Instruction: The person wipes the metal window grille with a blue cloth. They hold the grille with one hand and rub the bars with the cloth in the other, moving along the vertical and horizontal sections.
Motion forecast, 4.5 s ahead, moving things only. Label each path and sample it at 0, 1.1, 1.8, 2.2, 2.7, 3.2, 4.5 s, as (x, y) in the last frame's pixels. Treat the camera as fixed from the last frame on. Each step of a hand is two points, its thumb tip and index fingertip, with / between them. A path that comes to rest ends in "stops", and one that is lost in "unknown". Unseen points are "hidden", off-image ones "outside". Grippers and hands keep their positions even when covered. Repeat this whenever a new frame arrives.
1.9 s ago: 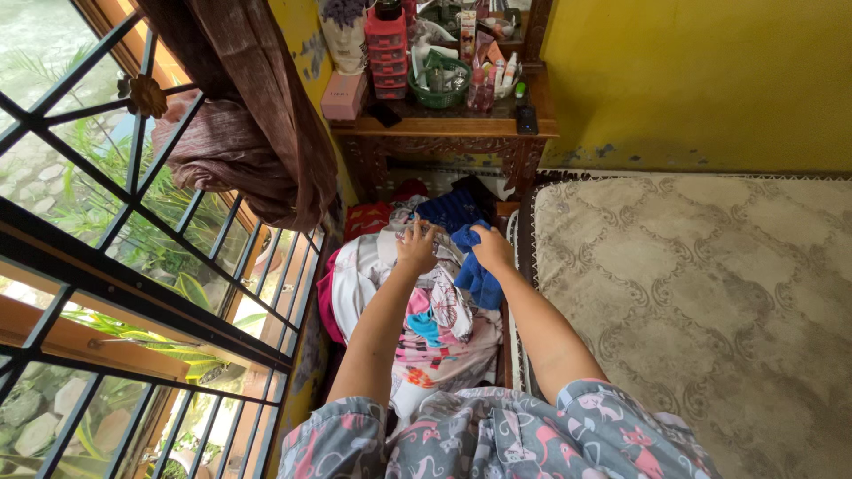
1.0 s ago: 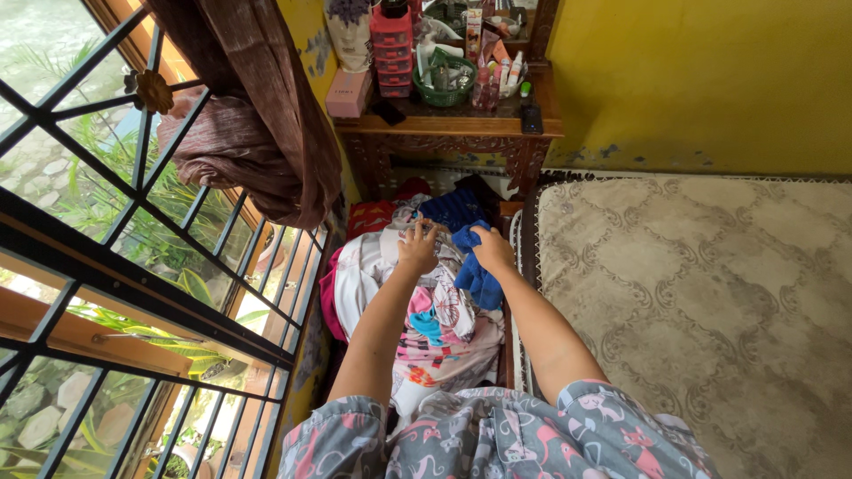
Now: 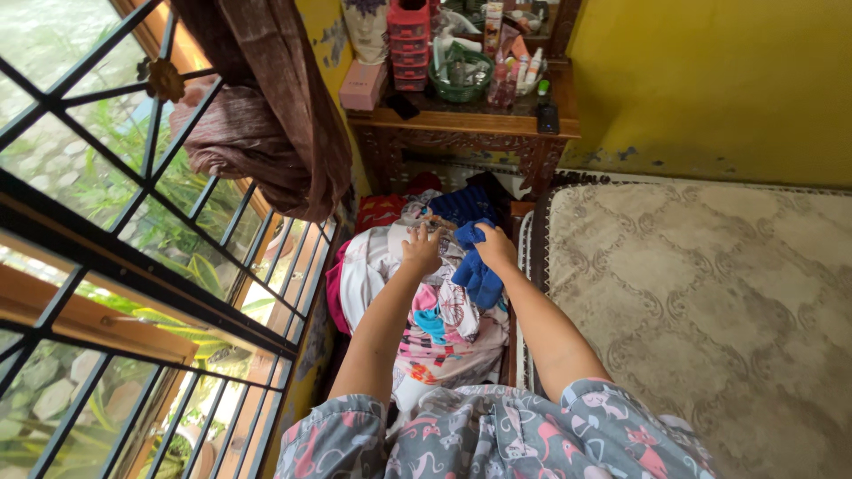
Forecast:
blue cloth: (475, 269) (358, 301) (269, 231) (270, 235) (275, 224) (267, 210) (279, 228)
left hand: (436, 259)/(439, 227) (341, 341)/(314, 323) (301, 296)/(263, 285) (263, 247)/(218, 243) (233, 229)/(232, 222) (231, 237)/(238, 228) (231, 237)/(237, 233)
right hand: (475, 242)/(476, 225) (346, 274)/(349, 267) (283, 250)/(269, 244) (271, 263)/(263, 258) (264, 257)/(261, 254) (273, 216)/(255, 208) (269, 261)/(259, 260)

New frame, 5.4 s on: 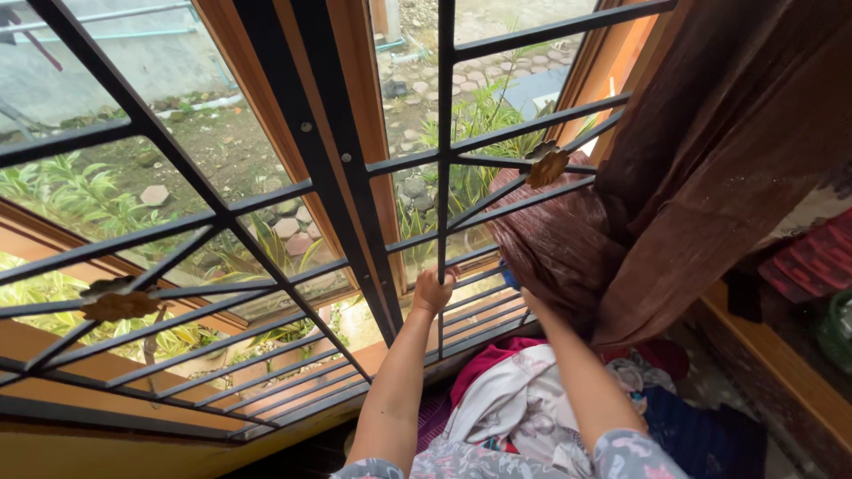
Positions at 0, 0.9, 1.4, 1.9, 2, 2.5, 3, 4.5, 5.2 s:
blue cloth: (510, 277) (472, 294) (474, 293) (478, 297) (466, 309) (471, 298) (478, 296) (504, 286) (449, 354)
left hand: (448, 275)/(458, 274) (449, 273)/(457, 271) (448, 274)/(456, 273) (445, 276)/(455, 275) (446, 277)/(454, 275) (451, 275)/(458, 270) (433, 316)/(438, 297) (360, 254)/(319, 228) (356, 256)/(319, 231)
right hand: (499, 269)/(493, 257) (471, 307)/(460, 292) (461, 309)/(453, 297) (467, 300)/(456, 290) (460, 310)/(447, 301) (461, 311)/(450, 300) (474, 315)/(462, 301) (506, 299)/(500, 275) (463, 314)/(466, 280)

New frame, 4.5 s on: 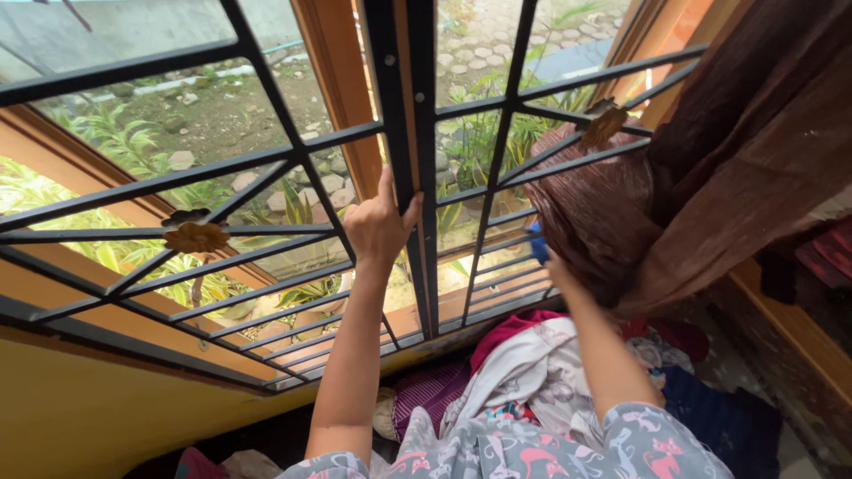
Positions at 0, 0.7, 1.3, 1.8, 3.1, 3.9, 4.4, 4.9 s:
blue cloth: (538, 243) (485, 302) (491, 276) (507, 240) (515, 257) (529, 227) (563, 230) (575, 227)
brown curtain: (699, 166) (699, 166) (699, 166) (699, 166) (721, 157) (737, 165) (743, 174) (728, 172)
left hand: (418, 191)/(382, 163) (413, 194)/(380, 167) (485, 281)/(479, 268) (427, 206)/(430, 192) (421, 190)/(394, 205) stops
right hand: (538, 256)/(534, 232) (500, 266)/(505, 233) (536, 275)/(533, 245) (497, 254)/(507, 229) (521, 232)/(518, 218) (518, 235)/(521, 217) (560, 224)/(564, 208) (569, 219)/(573, 205)

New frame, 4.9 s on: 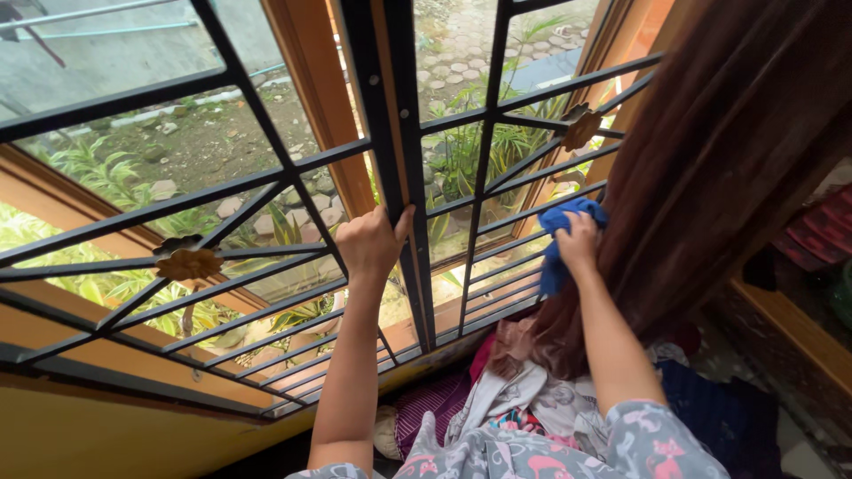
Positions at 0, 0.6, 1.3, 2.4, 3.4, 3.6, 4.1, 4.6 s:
blue cloth: (562, 233) (576, 228) (538, 238) (516, 231) (569, 195) (502, 230) (504, 227) (537, 205)
brown curtain: (699, 173) (686, 164) (671, 162) (671, 162) (697, 152) stops
right hand: (555, 226)/(558, 212) (564, 222)/(565, 209) (517, 248)/(512, 237) (504, 242)/(510, 223) (547, 201)/(556, 200) (500, 237)/(503, 213) (500, 234)/(503, 215) (521, 222)/(526, 206)

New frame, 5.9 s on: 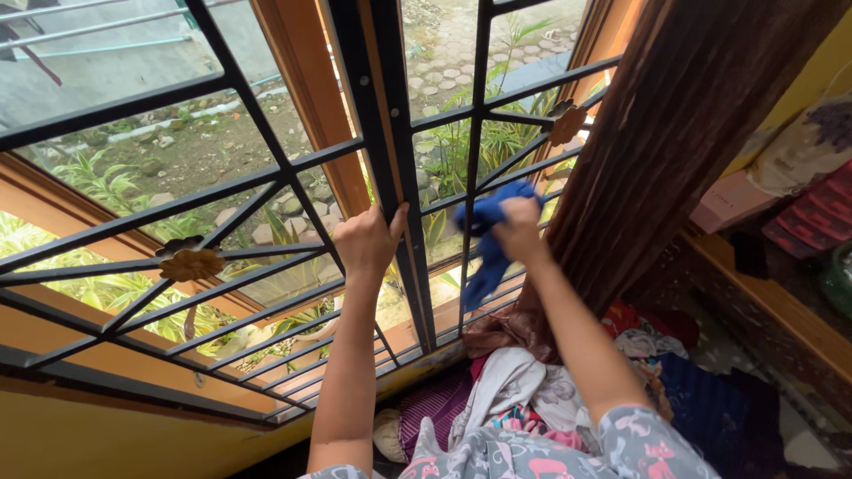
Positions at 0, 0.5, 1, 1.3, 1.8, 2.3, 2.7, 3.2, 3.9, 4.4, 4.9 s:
blue cloth: (490, 233) (485, 227) (498, 208) (552, 193) (521, 216) (503, 225) (580, 205) (562, 183) (552, 171) stops
brown curtain: (659, 146) (659, 146) (659, 146) (669, 128) (658, 151) (658, 151) (685, 135) (683, 136) (657, 156) stops
right hand: (497, 228)/(499, 209) (487, 235)/(487, 216) (490, 232)/(495, 215) (555, 190)/(566, 180) (528, 212)/(532, 200) (513, 222)/(514, 203) (607, 202)/(614, 179) (563, 160)/(577, 142) (538, 178)/(560, 155) (533, 180)/(555, 155) (540, 177)/(556, 154)

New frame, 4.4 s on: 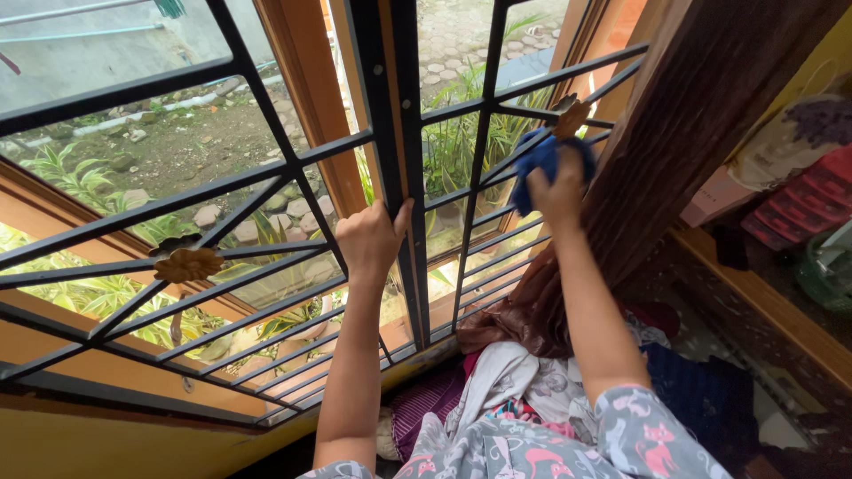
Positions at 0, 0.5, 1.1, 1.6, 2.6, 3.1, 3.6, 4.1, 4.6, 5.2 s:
blue cloth: (546, 162) (552, 161) (530, 167) (548, 166) (525, 151) (486, 165) (508, 165) (504, 171) (542, 136) (534, 143)
right hand: (534, 171)/(556, 146) (542, 168)/(557, 145) (530, 179)/(544, 155) (542, 172)/(555, 151) (509, 172)/(527, 139) (480, 169)/(495, 136) (494, 172)/(506, 142) (483, 183)/(494, 148) (544, 126)/(568, 96) (514, 131)/(522, 116)

